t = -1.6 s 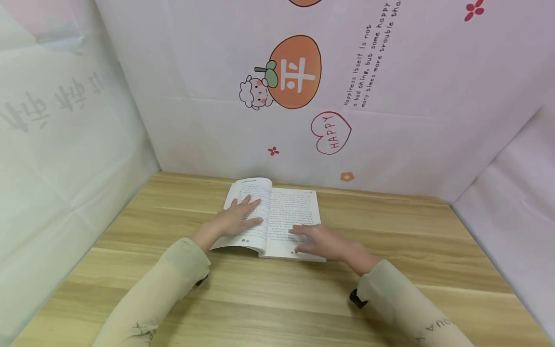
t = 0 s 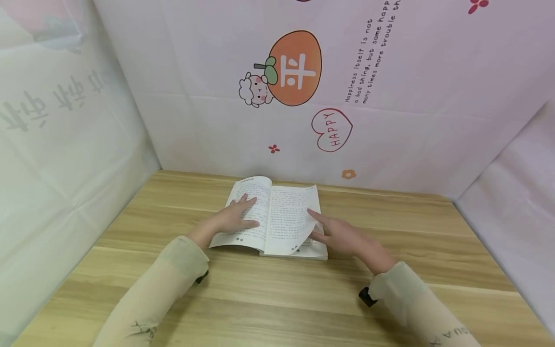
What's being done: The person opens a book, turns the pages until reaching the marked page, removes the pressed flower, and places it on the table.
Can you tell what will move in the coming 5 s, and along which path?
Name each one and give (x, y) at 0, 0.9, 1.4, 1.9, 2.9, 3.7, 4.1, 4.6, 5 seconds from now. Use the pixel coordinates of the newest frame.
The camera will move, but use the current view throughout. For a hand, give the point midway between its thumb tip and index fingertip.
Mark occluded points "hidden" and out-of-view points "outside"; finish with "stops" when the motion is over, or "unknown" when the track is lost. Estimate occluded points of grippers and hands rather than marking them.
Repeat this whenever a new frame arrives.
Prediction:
left hand: (262, 210) (261, 197) (267, 196) (272, 205) (264, 207) unknown
right hand: (313, 223) (284, 227) (272, 234) (268, 237) (305, 248) (314, 248) (322, 240) (315, 217) (300, 216)

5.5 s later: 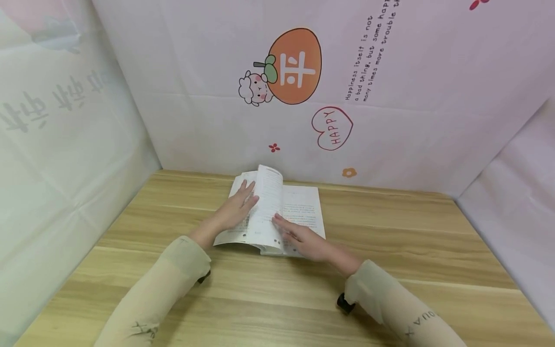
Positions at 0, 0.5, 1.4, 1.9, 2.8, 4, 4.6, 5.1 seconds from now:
left hand: (262, 189) (273, 201) (267, 208) (264, 210) unknown
right hand: (281, 226) (272, 230) (299, 238) (315, 248) (327, 243) (287, 221) (268, 237) (264, 242)

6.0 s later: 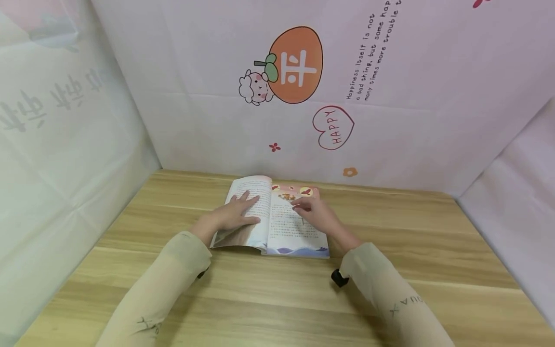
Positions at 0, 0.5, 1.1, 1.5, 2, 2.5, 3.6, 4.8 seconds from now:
pressed orange flower with stem: (293, 202) (293, 202) (293, 201) (292, 201) (298, 201) (310, 198) (356, 203) (360, 210)
right hand: (299, 208) (307, 207) (305, 211) (308, 212) (312, 210) (319, 205) (369, 212) (370, 209)

